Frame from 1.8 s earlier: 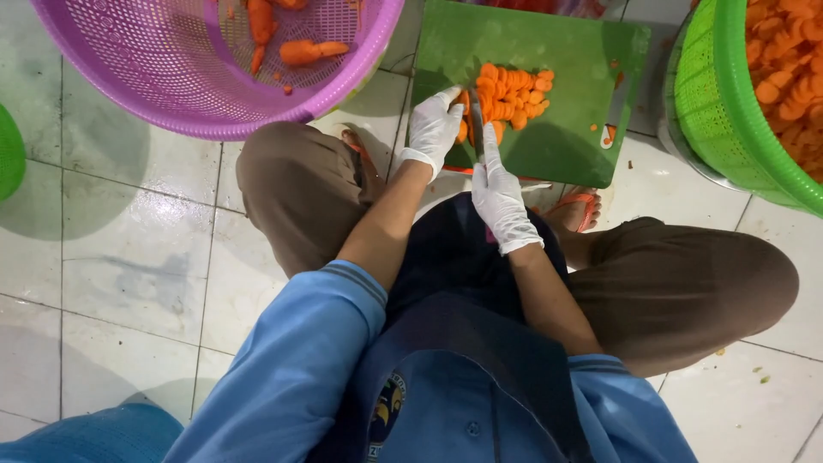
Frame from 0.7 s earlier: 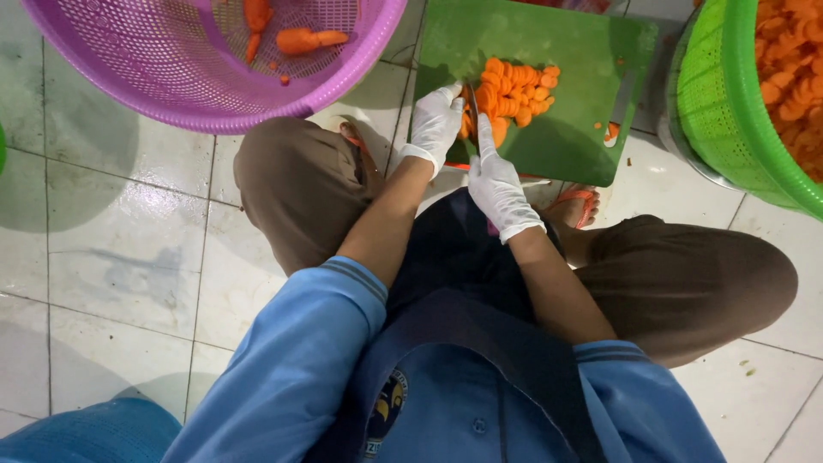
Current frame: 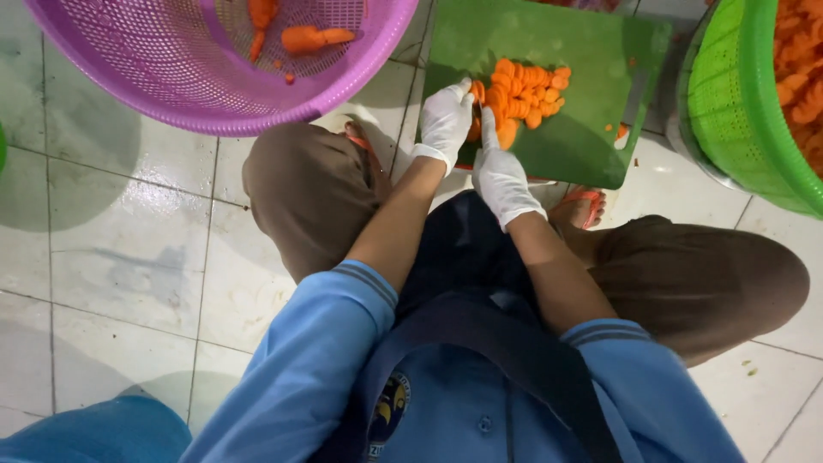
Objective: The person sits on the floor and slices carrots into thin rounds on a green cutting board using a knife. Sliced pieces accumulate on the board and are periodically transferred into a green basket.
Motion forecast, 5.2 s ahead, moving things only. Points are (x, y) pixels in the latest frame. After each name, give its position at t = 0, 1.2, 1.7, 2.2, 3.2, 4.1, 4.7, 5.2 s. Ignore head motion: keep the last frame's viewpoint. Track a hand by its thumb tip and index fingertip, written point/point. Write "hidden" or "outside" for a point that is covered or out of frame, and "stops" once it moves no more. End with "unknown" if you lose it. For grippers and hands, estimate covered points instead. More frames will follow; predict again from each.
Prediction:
knife with pink handle: (480, 113) (482, 168) (484, 173) (480, 179) (477, 170) (472, 174) (474, 179) (530, 182)
stubby carrot piece: (475, 109) (458, 125) (451, 130) (445, 131) (447, 126) (456, 130) (468, 124) (459, 88)
left hand: (469, 95)/(468, 82) (458, 133)/(448, 112) (444, 136)/(453, 123) (437, 132)/(434, 113) (438, 120)/(438, 109) (453, 126)/(459, 104) (469, 107)/(469, 91) (456, 41)/(469, 47)
right hand: (487, 157)/(491, 119) (480, 201)/(486, 176) (477, 194)/(486, 192) (474, 195)/(480, 198) (475, 199)/(479, 186) (474, 200)/(479, 159) (472, 193)/(481, 167) (518, 185)/(510, 158)

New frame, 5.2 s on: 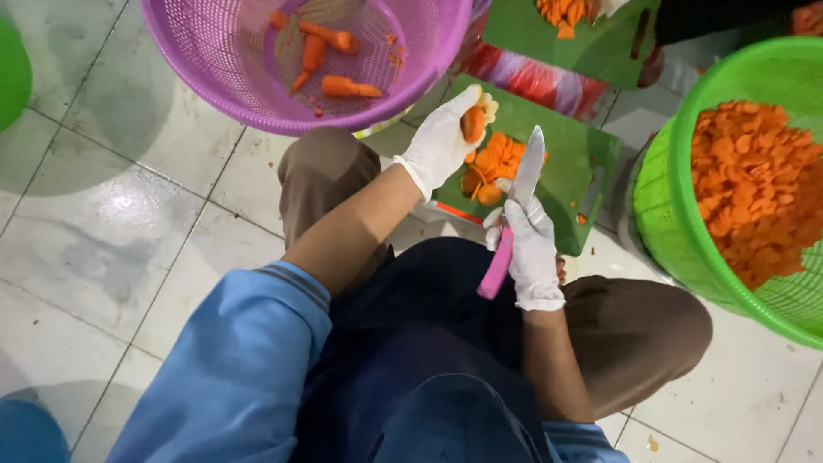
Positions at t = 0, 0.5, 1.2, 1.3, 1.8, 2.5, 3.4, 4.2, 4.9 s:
knife with pink handle: (517, 203) (517, 174) (508, 174) (506, 173) (502, 173) (496, 177) (490, 169) (480, 160) (491, 167)
stubby carrot piece: (473, 123) (507, 135) (506, 134) (506, 133) (507, 135) (497, 136) (499, 134) (488, 130) (494, 129)
left hand: (479, 89)/(486, 97) (519, 89)/(516, 129) (513, 92)/(520, 107) (511, 90)/(520, 107) (503, 95)/(528, 118) (495, 75)/(537, 113) (511, 85)/(549, 93) (506, 69)/(534, 71) (509, 98)/(534, 54)
right hand: (507, 203)/(503, 183) (519, 173)/(524, 137) (506, 178)/(515, 138) (504, 177)/(511, 138) (496, 177)/(506, 142) (484, 179)/(506, 134) (479, 182)/(505, 130) stops

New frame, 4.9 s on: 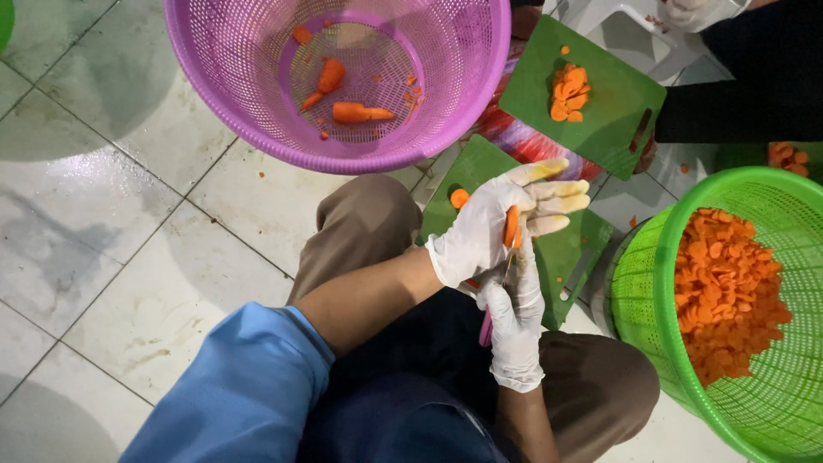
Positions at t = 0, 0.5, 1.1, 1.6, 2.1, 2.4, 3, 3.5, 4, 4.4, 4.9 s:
knife with pink handle: (505, 270) (503, 271) (507, 273) (517, 274) (511, 268) (525, 273) (512, 275) (510, 277) (548, 271) (550, 265) (540, 255)
stubby carrot piece: (512, 226) (518, 239) (519, 239) (529, 235) (528, 242) (531, 240) (524, 255) (522, 258) (565, 249) (560, 253) (547, 257)
left hand: (533, 201)/(565, 164) (535, 203)/(570, 159) (550, 196)/(580, 172) (539, 173)/(571, 166) (522, 173)/(575, 169) (528, 169)/(579, 151) (535, 179)/(593, 241) (541, 197)/(592, 245) (539, 209)/(565, 204) (551, 255)/(563, 236) (545, 263)/(557, 240)
right hand: (489, 281)/(525, 233) (494, 289)/(521, 242) (492, 282)/(536, 228) (509, 279)/(546, 232) (502, 288)/(526, 244) (527, 292)/(535, 244) (509, 292)/(526, 242) (505, 280)/(538, 233) (543, 269)/(597, 237) (544, 267)/(581, 232) (532, 264)/(563, 232)

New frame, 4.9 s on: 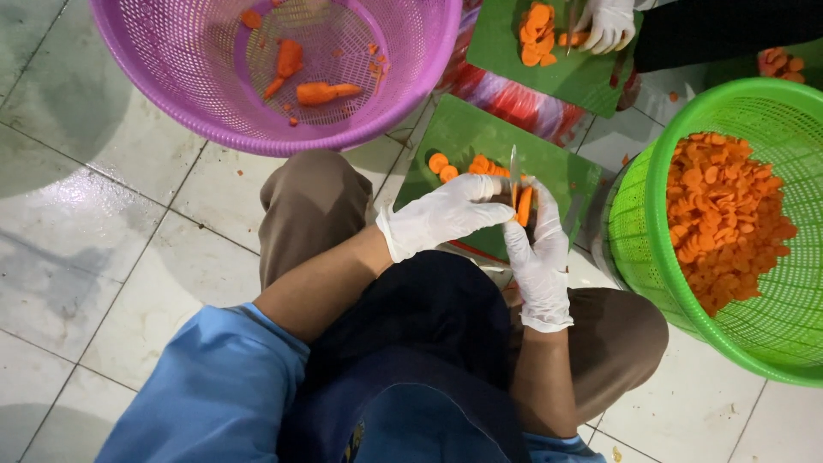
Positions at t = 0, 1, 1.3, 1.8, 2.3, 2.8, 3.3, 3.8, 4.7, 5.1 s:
knife with pink handle: (514, 203) (509, 217) (497, 212) (494, 206) (484, 209) (477, 213) (481, 206) (471, 200) (458, 224) (476, 234)
stubby carrot piece: (523, 205) (517, 206) (504, 204) (504, 207) (497, 213) (490, 211) (491, 209) (479, 197) (442, 201) (442, 201)
left hand: (522, 210)/(532, 186) (503, 209)/(519, 184) (493, 207)/(504, 199) (494, 205)/(503, 199) (488, 208)/(492, 204) (491, 206)/(491, 210) (482, 217)/(478, 206) (473, 206)/(469, 192) (416, 184)/(423, 166) (431, 191)/(431, 178)
right hand: (507, 214)/(535, 175) (498, 225)/(526, 179) (485, 222)/(518, 178) (487, 222)/(510, 186) (480, 231)/(495, 191) (478, 243)/(498, 192) (477, 228)/(492, 195) (469, 215)/(486, 178) (446, 204)/(447, 207) (468, 236)/(471, 227)

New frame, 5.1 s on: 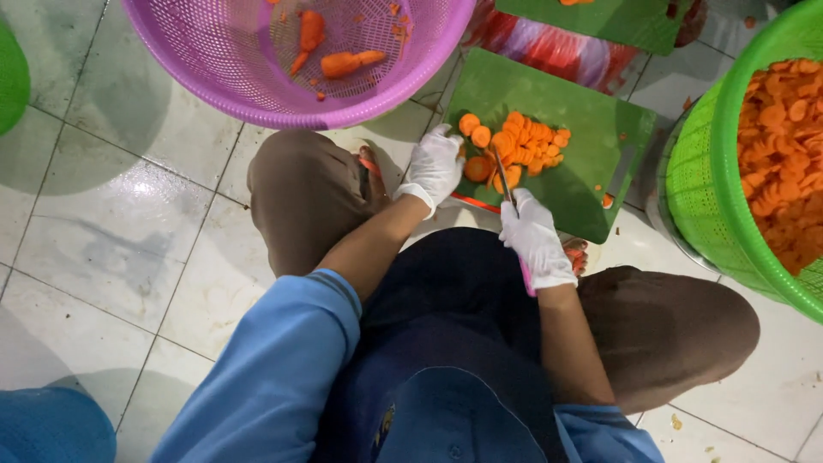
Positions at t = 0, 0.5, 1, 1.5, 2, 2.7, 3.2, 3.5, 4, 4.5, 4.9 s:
knife with pink handle: (511, 201) (493, 185) (484, 178) (484, 177) (497, 184) (493, 157) (480, 139) (475, 139) (483, 160) (551, 204) (540, 203)
left hand: (461, 158)/(460, 144) (472, 171)/(467, 157) (477, 170)/(470, 144) (470, 170)/(469, 156) (466, 147)/(462, 139) (468, 119)/(464, 108) (468, 123)/(465, 113) (468, 124)/(466, 116) (467, 123)/(466, 115) (503, 147)/(519, 132) (497, 141)/(516, 130)
right hand: (502, 203)/(505, 194) (499, 206)/(502, 206) (490, 199)/(492, 199) (488, 208)/(496, 186) (502, 190)/(503, 200) (489, 182)/(496, 179) (487, 172)/(494, 154) (474, 167)/(485, 153) (484, 172)/(489, 175) (554, 203)/(556, 200) (535, 210)/(542, 204)

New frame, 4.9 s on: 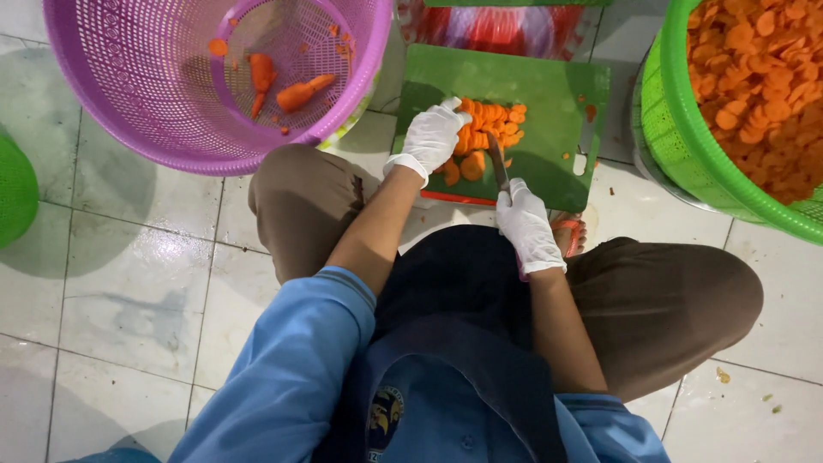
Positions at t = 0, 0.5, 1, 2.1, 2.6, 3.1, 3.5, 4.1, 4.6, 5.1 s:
knife with pink handle: (504, 185) (467, 201) (451, 193) (462, 177) (453, 178) (449, 172) (436, 166) (433, 161) (526, 165) (594, 181)
stubby carrot piece: (450, 172) (450, 172) (450, 172) (428, 150) (427, 152) (425, 149) (423, 152) (424, 148) (434, 150) (434, 158)
left hand: (451, 134)/(468, 119) (451, 133)/(459, 115) (454, 139)/(456, 122) (422, 148)/(421, 134) (422, 152)/(413, 139) (420, 149)/(413, 140) (421, 154)/(417, 147) (420, 146)/(417, 143) (394, 137)/(393, 131) (401, 149)/(400, 148)
right hand: (500, 194)/(508, 186) (470, 216)/(471, 207) (459, 206)/(460, 208) (462, 193)/(465, 183) (458, 193)/(461, 187) (457, 197)/(466, 190) (451, 195)/(456, 177) (443, 191)/(444, 186) (509, 180)/(517, 171) (577, 181)/(585, 183)

